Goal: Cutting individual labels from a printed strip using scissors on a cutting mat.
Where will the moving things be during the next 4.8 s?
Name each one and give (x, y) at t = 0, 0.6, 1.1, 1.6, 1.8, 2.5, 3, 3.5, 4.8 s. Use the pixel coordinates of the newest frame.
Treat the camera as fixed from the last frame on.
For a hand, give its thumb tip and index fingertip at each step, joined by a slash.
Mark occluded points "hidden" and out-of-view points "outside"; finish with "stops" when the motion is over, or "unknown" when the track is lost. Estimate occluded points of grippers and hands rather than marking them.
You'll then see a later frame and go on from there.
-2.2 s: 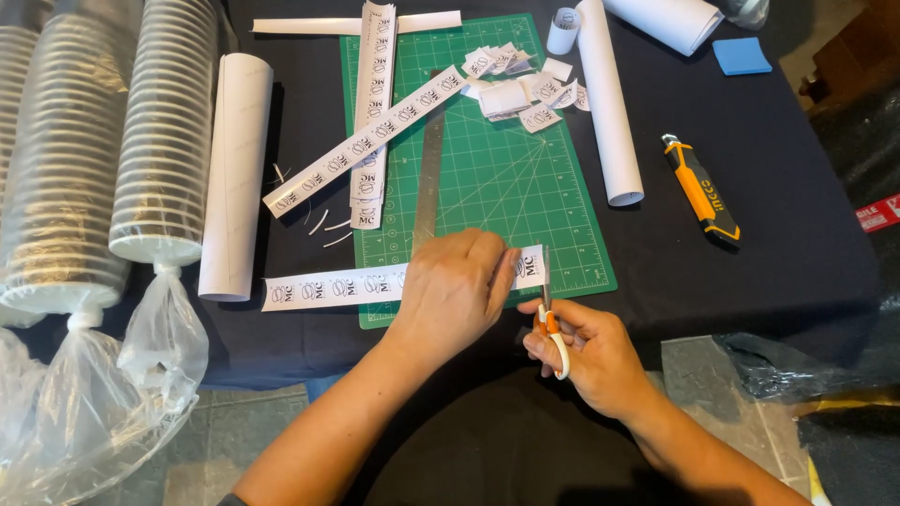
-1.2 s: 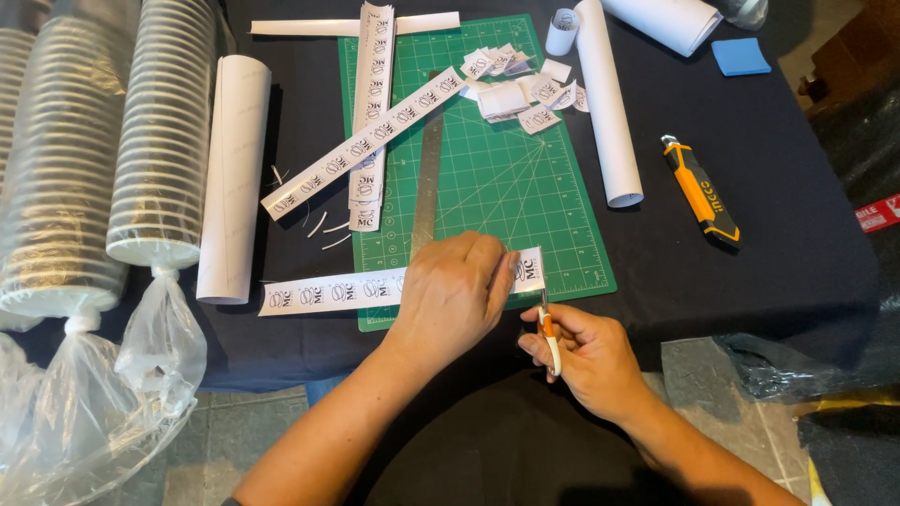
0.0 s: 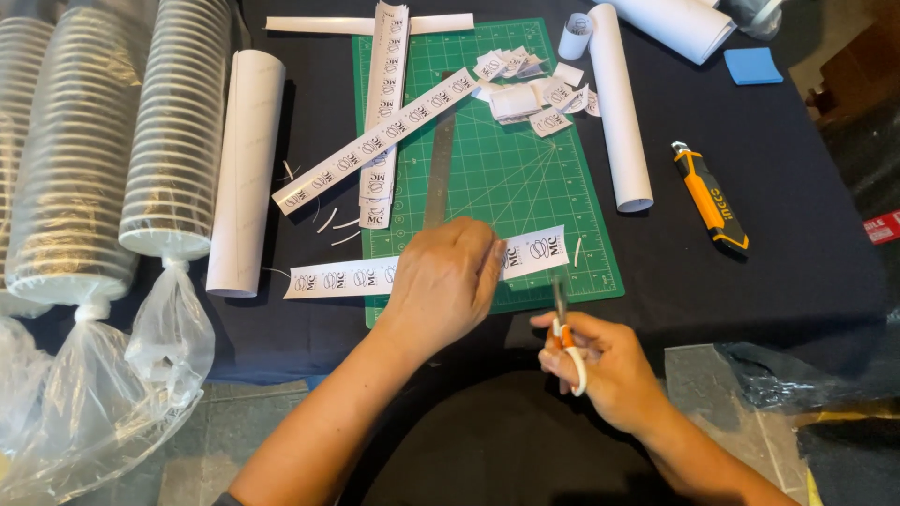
orange and white scissors: (564, 329) (545, 323) (545, 323) (544, 323) (542, 322) (541, 322) (584, 263) (548, 329) (536, 320)
white strip of printed MC labels: (426, 271) (438, 281) (438, 281) (438, 282) (438, 281) (415, 283) (430, 286) (443, 274) (450, 283)
square MC label: hidden hidden hidden hidden hidden (556, 259) (583, 272) (614, 286) (614, 286)
left hand: (499, 242)/(482, 262) (515, 258)/(497, 274) (514, 259)/(497, 274) (514, 258)/(494, 276) (514, 257)/(496, 273) (512, 258)/(493, 277) (515, 266)/(504, 280) (494, 247)/(472, 265) (504, 259)/(484, 275)
right hand: (542, 357)/(534, 326) (523, 350)/(518, 322) (523, 350)/(518, 322) (522, 349)/(518, 324) (521, 349)/(518, 323) (521, 345)/(520, 332) (546, 281)/(559, 251) (526, 359)/(520, 332) (515, 346)/(513, 327)

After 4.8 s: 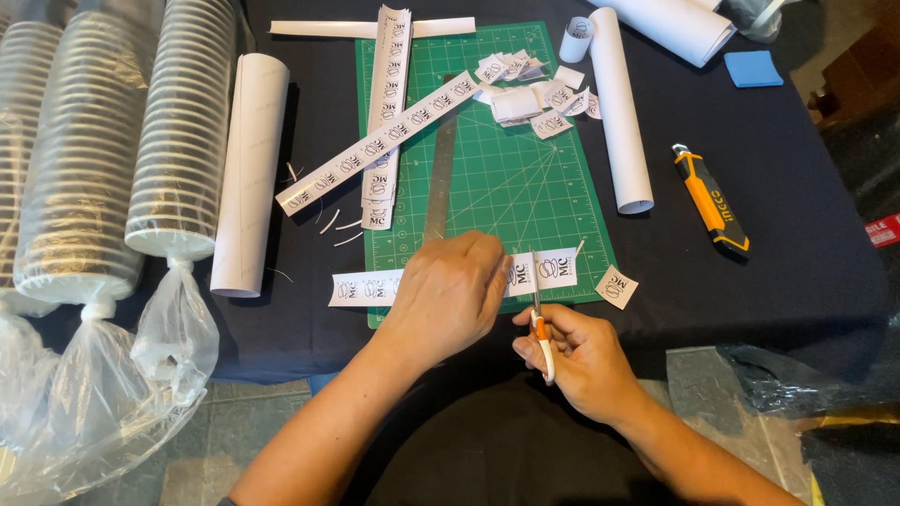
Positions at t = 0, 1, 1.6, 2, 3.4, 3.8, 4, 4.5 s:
orange and white scissors: (539, 320) (567, 289) (548, 330) (540, 326) (535, 322) (544, 312) (568, 275) (547, 331)
white strip of printed MC labels: (453, 282) (434, 286) (455, 277) (462, 286) (459, 284) (441, 290) (455, 295) (472, 277)
left hand: (506, 259)/(486, 275) (511, 259)/(494, 278) (493, 254)/(469, 267) (505, 267)/(478, 278) (500, 264)/(477, 277) (500, 266)/(483, 278) (514, 271)/(496, 283) (493, 259)/(464, 271)
right hand: (517, 347)/(516, 328) (535, 312)/(538, 286) (529, 358)/(520, 330) (518, 356)/(511, 329) (513, 346)/(514, 333) (522, 336)/(524, 316) (532, 294)/(544, 262) (525, 361)/(520, 335)

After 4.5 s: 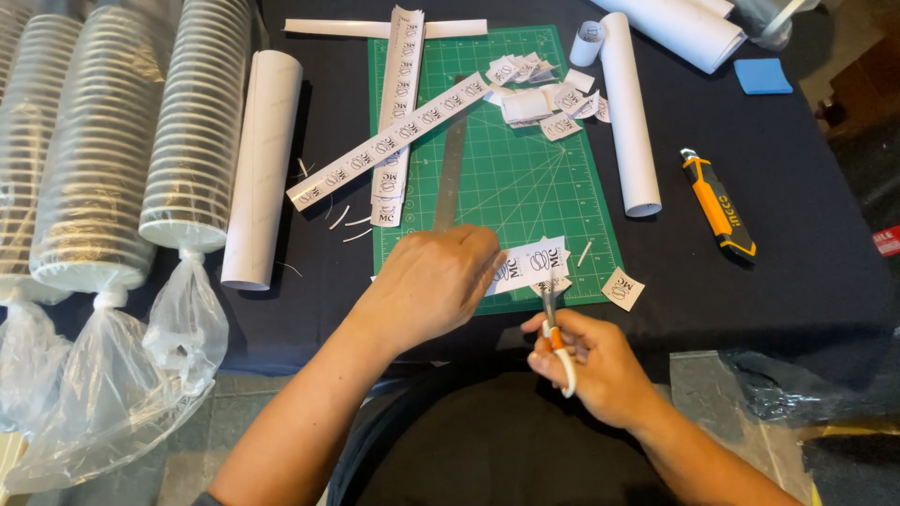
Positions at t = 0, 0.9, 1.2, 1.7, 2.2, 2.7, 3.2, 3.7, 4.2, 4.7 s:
orange and white scissors: (553, 330) (543, 329) (542, 329) (539, 327) (539, 327) (558, 308) (585, 265) (541, 331) stops
white strip of printed MC labels: (481, 274) (493, 285) (493, 285) (490, 284) (475, 287) (476, 288) (499, 267) (505, 280) stops
left hand: (502, 257)/(473, 268) (510, 270)/(484, 280) (510, 270)/(484, 280) (509, 269)/(483, 279) (508, 268)/(482, 278) (502, 264)/(490, 280) (487, 260)/(477, 267) (505, 268)/(479, 279) stops
right hand: (530, 360)/(525, 335) (518, 357)/(515, 336) (519, 355)/(515, 334) (517, 354)/(517, 337) (516, 352)/(519, 341) (529, 332)/(531, 310) (553, 283)/(556, 268) (516, 358)/(510, 332) stops

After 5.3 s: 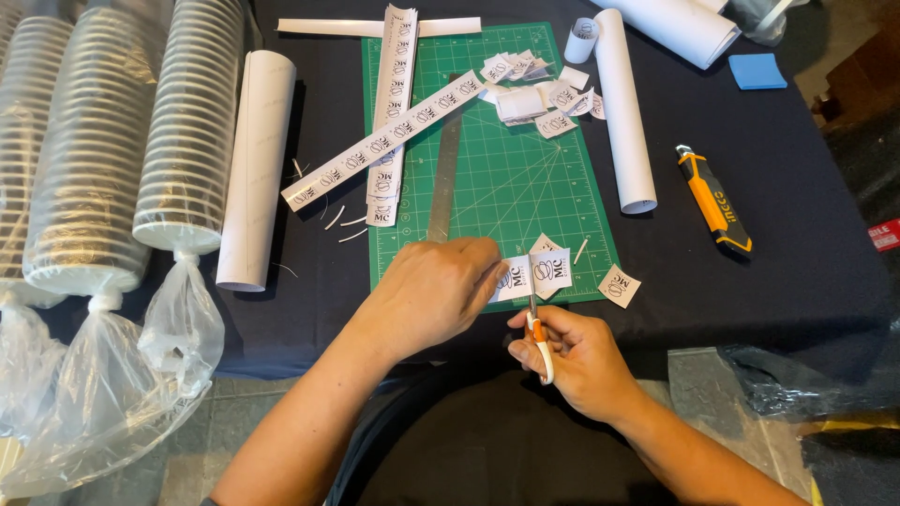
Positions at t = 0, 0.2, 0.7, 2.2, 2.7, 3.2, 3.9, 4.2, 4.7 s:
orange and white scissors: (536, 323) (534, 323) (535, 323) (538, 329) (536, 330) (536, 327) (535, 326) (561, 295) (592, 261)
white strip of printed MC labels: (502, 280) (499, 280) (488, 281) (512, 280) (514, 282) (512, 281) (495, 283) (500, 287) (525, 270)
left hand: (504, 268)/(476, 277) (503, 268)/(475, 279) (504, 266)/(476, 278) (503, 274)/(504, 281) (503, 278)/(520, 279) (505, 276)/(522, 280) (505, 274)/(513, 281) (504, 282)/(522, 268) (488, 264)/(492, 273)
right hand: (514, 349)/(511, 330) (513, 349)/(511, 332) (511, 348)/(513, 334) (513, 357)/(510, 337) (512, 358)/(511, 338) (510, 356)/(512, 340) (510, 351)/(515, 342) (530, 319)/(530, 299) (553, 273)/(558, 249)

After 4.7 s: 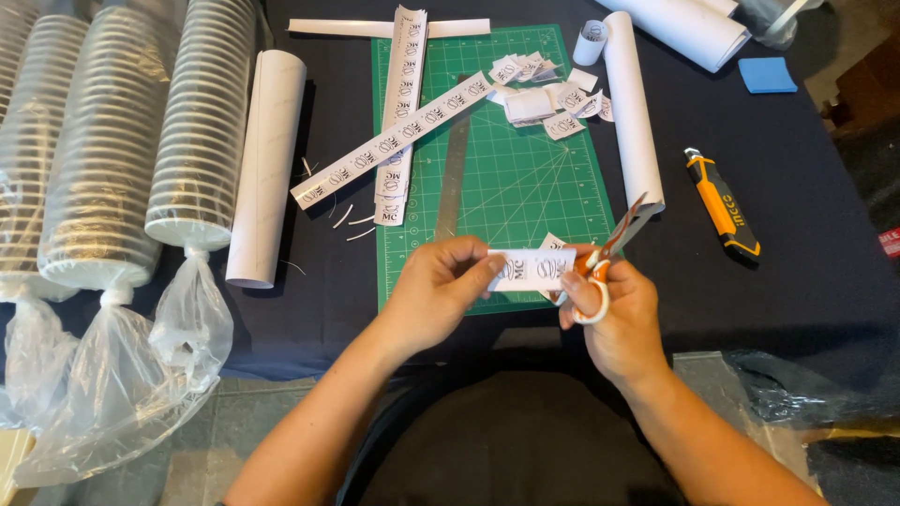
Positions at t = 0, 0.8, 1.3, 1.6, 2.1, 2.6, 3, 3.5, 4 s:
orange and white scissors: (599, 261) (540, 329) (539, 330) (538, 329) (538, 329) (538, 328) (540, 311) (564, 292) (583, 282)
white strip of printed MC labels: (532, 270) (532, 277) (534, 278) (533, 279) (532, 278) (512, 280) (510, 269) (514, 287) (517, 309)
left hand: (495, 263)/(499, 273) (505, 273)/(503, 287) (505, 274)/(506, 288) (505, 273)/(505, 287) (505, 273)/(506, 287) (506, 272)/(506, 286) (505, 265)/(507, 274) (513, 289)/(516, 257) (518, 302)/(529, 254)
right hand: (560, 273)/(565, 250) (515, 357)/(511, 334) (513, 359)/(512, 335) (511, 356)/(512, 337) (510, 355)/(515, 340) (512, 353)/(517, 342) (514, 333)/(516, 323) (538, 312)/(535, 301) (535, 310)/(552, 275)

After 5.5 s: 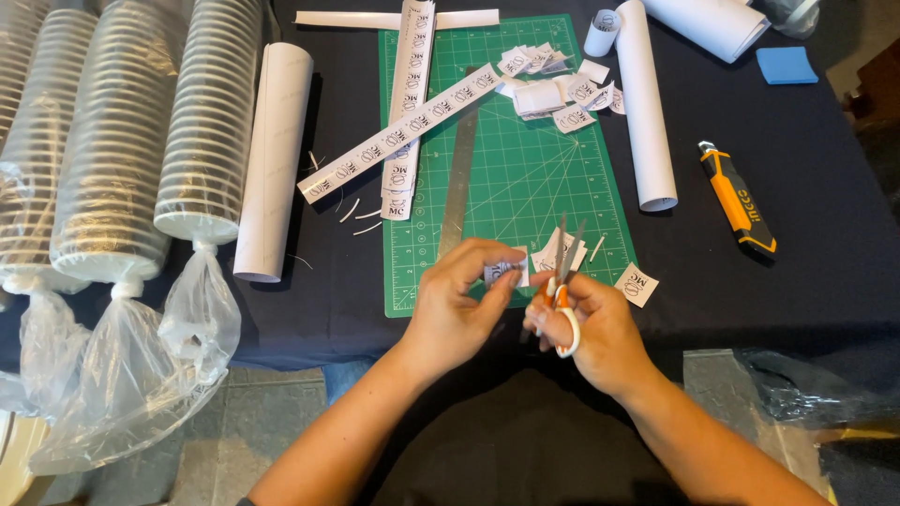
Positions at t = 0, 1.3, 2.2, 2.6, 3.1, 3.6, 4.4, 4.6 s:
orange and white scissors: (558, 288) (533, 315) (532, 318) (530, 318) (528, 319) (578, 277) (662, 101) (667, 225)
white strip of printed MC labels: (505, 268) (505, 268) (504, 269) (502, 270) (498, 273) (484, 265) (549, 147) (549, 147)
left hand: (516, 273)/(523, 258) (513, 274)/(507, 252) (513, 276)/(507, 254) (511, 278)/(505, 255) (507, 279)/(503, 256) (480, 261)/(486, 246) (514, 299)/(507, 280) (501, 311)/(496, 295)
right hand: (527, 313)/(528, 283) (504, 339)/(511, 330) (504, 338)/(511, 330) (502, 340)/(506, 324) (504, 341)/(509, 329) (534, 295)/(543, 265) (622, 123)/(642, 98) (639, 258)/(660, 222)

